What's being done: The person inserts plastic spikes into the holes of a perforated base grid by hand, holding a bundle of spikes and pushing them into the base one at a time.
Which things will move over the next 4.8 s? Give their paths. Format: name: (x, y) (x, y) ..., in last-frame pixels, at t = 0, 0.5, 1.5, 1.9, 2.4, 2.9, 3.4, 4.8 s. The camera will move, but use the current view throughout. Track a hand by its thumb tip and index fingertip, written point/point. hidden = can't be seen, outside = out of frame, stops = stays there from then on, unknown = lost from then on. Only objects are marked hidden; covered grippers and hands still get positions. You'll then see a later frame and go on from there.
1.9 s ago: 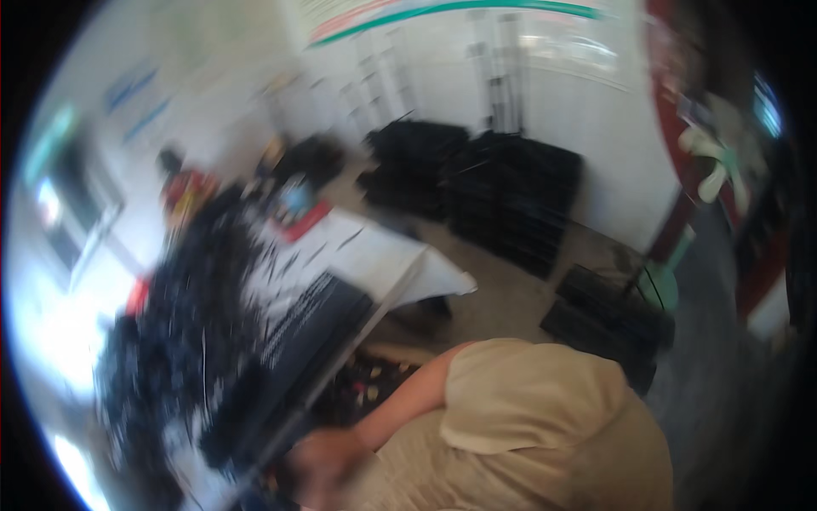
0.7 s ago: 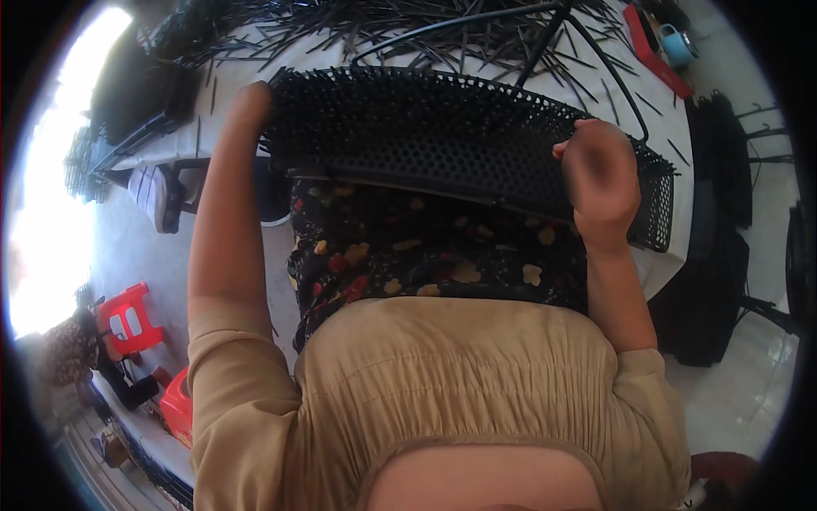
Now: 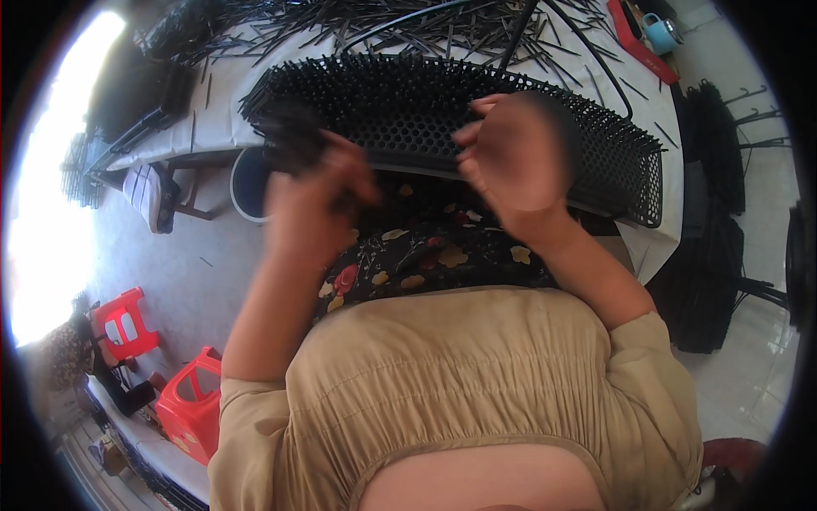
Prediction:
bundle of black plastic spikes: (304, 147) (332, 169) (375, 203) (339, 191) (348, 197) (346, 194) (352, 193) (356, 193)
small bunch of black plastic spikes: hidden hidden hidden (417, 136) (419, 103) (412, 102) hidden hidden
left hand: (345, 154)/(350, 153) (432, 258)/(436, 227) (403, 221)/(405, 212) (370, 202)/(369, 197) (378, 213)/(378, 208) (373, 209)/(376, 210) (376, 207)/(379, 206) (384, 209)/(384, 201)
right hand: (464, 164)/(485, 110) (377, 234)/(369, 218) (409, 199)/(401, 174) (439, 117)/(447, 105) (431, 98)/(433, 87) (426, 97)/(424, 83) (398, 100)/(387, 81) (432, 109)/(430, 93)

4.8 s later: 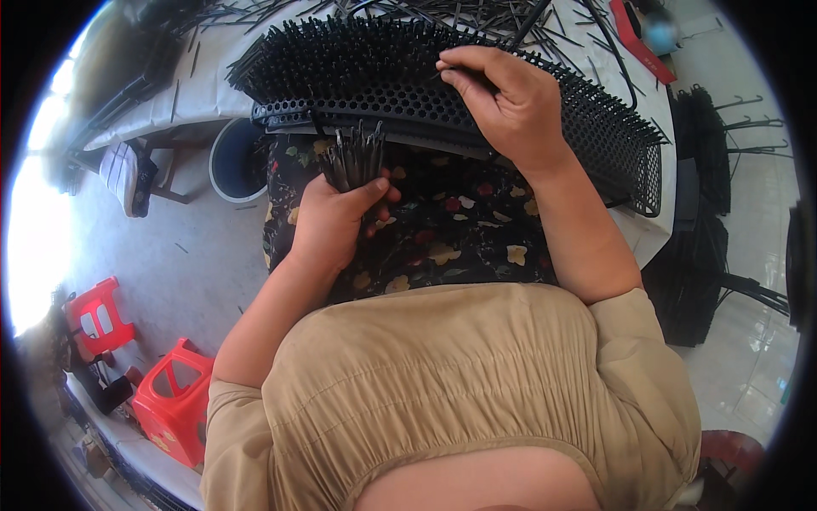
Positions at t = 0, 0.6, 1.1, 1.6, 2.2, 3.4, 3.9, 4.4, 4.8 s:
bundle of black plastic spikes: (354, 164) (355, 164) (362, 167) (369, 172) (367, 171) (356, 164) (375, 173) (363, 168) (358, 154)
black plastic spike: hidden hidden (411, 141) (475, 93) (479, 73) hidden hidden hidden hidden
black plastic spike: hidden hidden hidden hidden hidden (449, 121) (447, 148) (464, 77) hidden
black plastic spike: hidden hidden hidden hidden hidden hidden hidden (426, 148) (425, 129)
left hand: (385, 182)/(385, 173) (382, 175)/(384, 172) (398, 179)/(402, 165) (408, 192)/(405, 183) (404, 190)/(400, 184) (389, 165)/(394, 162) (411, 192)/(411, 186) (398, 185)/(397, 182) (397, 170)/(398, 168)
right hand: (450, 75)/(450, 58) (421, 72)/(412, 49) (410, 148)/(403, 116) (489, 82)/(492, 48) (488, 70)/(482, 48) (489, 86)/(477, 64) (482, 95)/(465, 81) (479, 66)/(472, 56) (455, 77)/(442, 65)

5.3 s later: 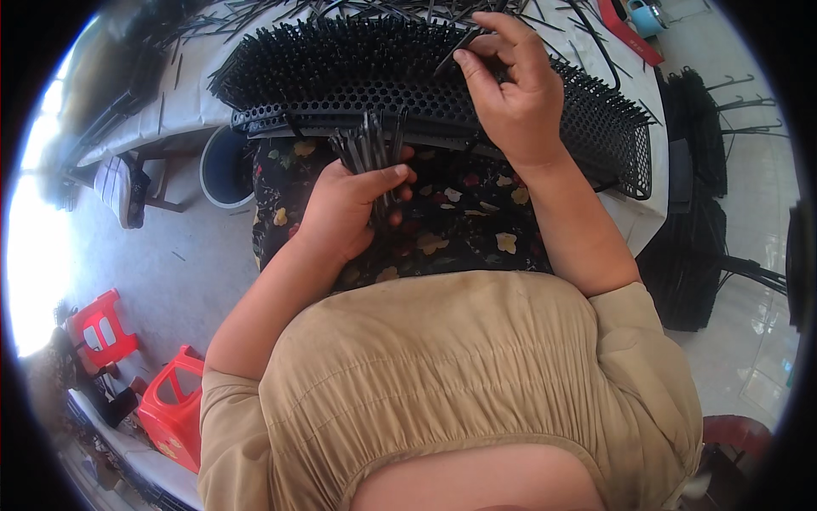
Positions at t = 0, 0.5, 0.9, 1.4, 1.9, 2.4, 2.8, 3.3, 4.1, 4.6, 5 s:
bundle of black plastic spikes: (370, 148) (363, 150) (364, 152) (361, 152) (361, 152) (355, 151) (356, 151) (349, 150) (320, 155) stops
small bunch of black plastic spikes: hidden hidden (485, 68) (479, 68) (465, 62) hidden hidden hidden hidden hidden hidden
left hand: (402, 164)/(407, 157) (393, 159)/(398, 159) (397, 162)/(402, 162) (393, 163)/(400, 163) (393, 166)/(396, 165) (388, 165)/(390, 163) (388, 164)/(391, 163) (383, 161)/(388, 160) (344, 164)/(352, 155) (349, 160)/(356, 152) (352, 160)/(359, 149)
right hand: (459, 52)/(477, 16) (441, 78)/(440, 62) (500, 59)/(508, 43) (492, 56)/(499, 45) (469, 57)/(471, 38) (463, 57)/(458, 34) (467, 60)/(459, 35) (424, 104)/(426, 77) (348, 65)/(337, 44) (355, 50)/(340, 34) (358, 108)/(358, 84)

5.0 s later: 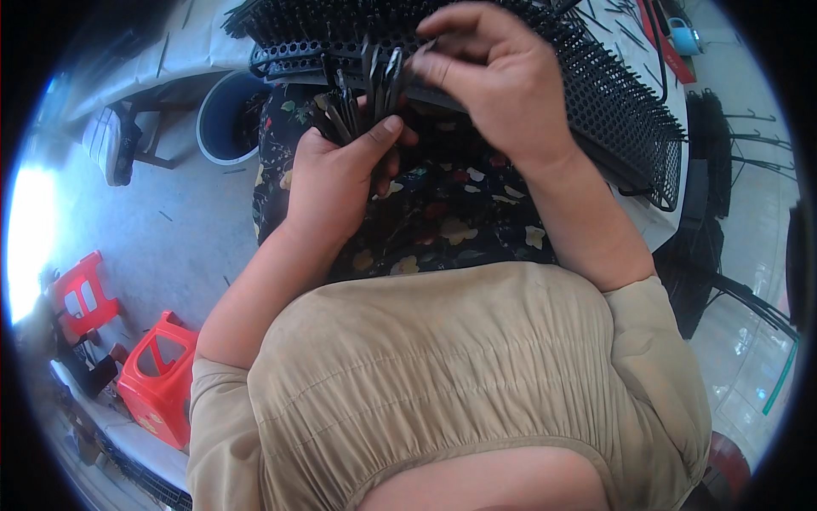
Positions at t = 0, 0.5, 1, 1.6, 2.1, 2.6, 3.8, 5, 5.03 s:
bundle of black plastic spikes: (357, 109) (359, 111) (364, 113) (368, 128) (375, 120) (370, 118) (375, 120) (374, 130) (374, 130)
black plastic spike: hidden (384, 69) (389, 72) (408, 73) (456, 8) hidden hidden hidden hidden
left hand: (394, 119)/(400, 109) (393, 123)/(398, 114) (398, 125)/(403, 113) (408, 136)/(418, 119) (404, 135)/(412, 128) (403, 128)/(414, 126) (408, 131)/(420, 130) (409, 138)/(425, 139) (409, 138)/(424, 139)
right hand: (418, 60)/(421, 32) outside outside (425, 35)/(426, 17) outside (459, 5)/outside outside (515, 6)/outside (514, 6)/outside

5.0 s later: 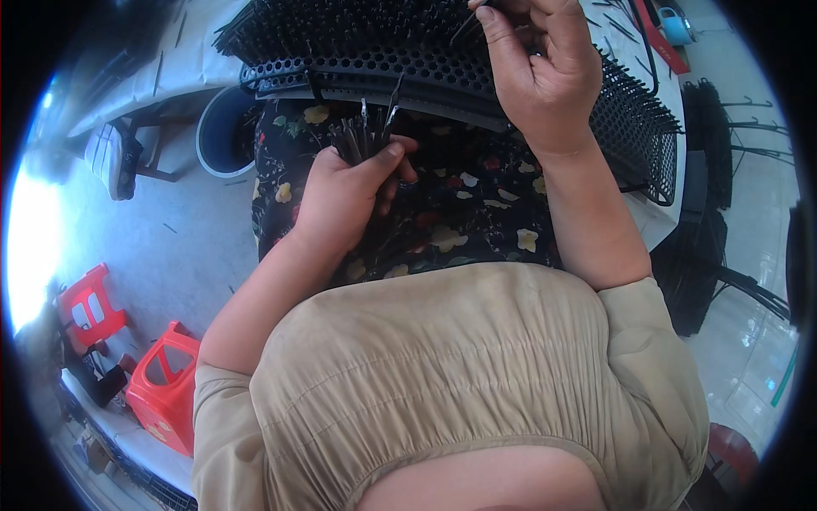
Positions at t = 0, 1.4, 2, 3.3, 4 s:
bundle of black plastic spikes: (363, 141) (364, 135) (363, 137) (382, 142) (376, 178)
black plastic spike: (465, 26) (445, 34) hidden hidden hidden
small bunch of black plastic spikes: hidden hidden hidden (420, 128) (515, 50)
left hand: (397, 147)/(413, 147) (398, 144)/(412, 149) (400, 146)/(415, 145) (426, 156)/(435, 157) (405, 195)/(421, 175)
right hand: (489, 9)/outside (464, 23)/outside (451, 40)/(452, 12) (415, 137)/(408, 97) (532, 43)/(537, 24)

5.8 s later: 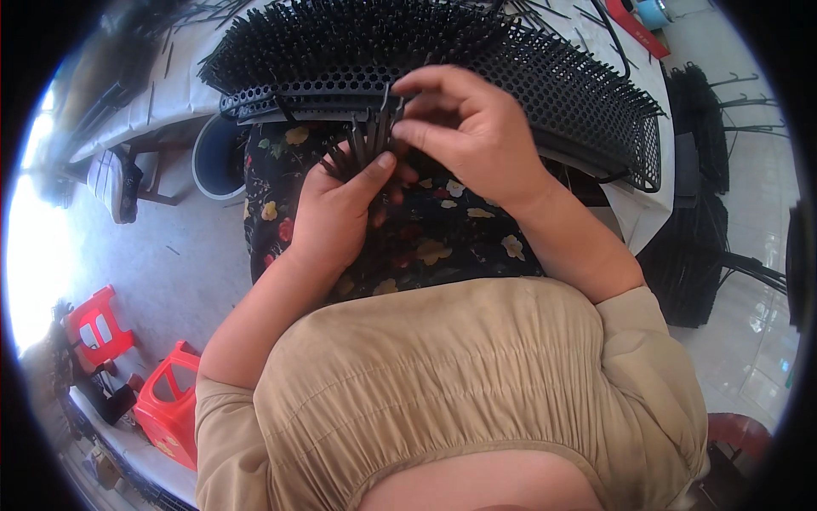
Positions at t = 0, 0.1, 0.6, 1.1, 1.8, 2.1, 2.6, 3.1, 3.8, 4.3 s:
bundle of black plastic spikes: (361, 147) (343, 150) (317, 156) (306, 155) (311, 153) (314, 151) (320, 154) (321, 152) (326, 155) (333, 154)
black plastic spike: (393, 125) (385, 113) (327, 16) hidden hidden hidden hidden hidden hidden hidden
black plastic spike: hidden hidden hidden hidden (340, 128) (362, 62) (365, 22) hidden hidden hidden
left hand: (387, 152)/(397, 147) (365, 154)/(379, 146) (335, 161)/(348, 153) (328, 154)/(342, 149) (332, 155)/(344, 153) (338, 156)/(351, 149) (344, 160)/(357, 155) (346, 158)/(358, 154) (354, 160)/(369, 161) (355, 162)/(371, 150)
right hand: (405, 126)/(406, 95) (397, 95)/(399, 59) (345, 14)/outside (339, 99)/(344, 82) (347, 52)/(332, 34) (372, 58)/(378, 21) (376, 22)/outside (376, 28)/(369, 11) (425, 34)/(429, 9) (378, 40)/(364, 29)

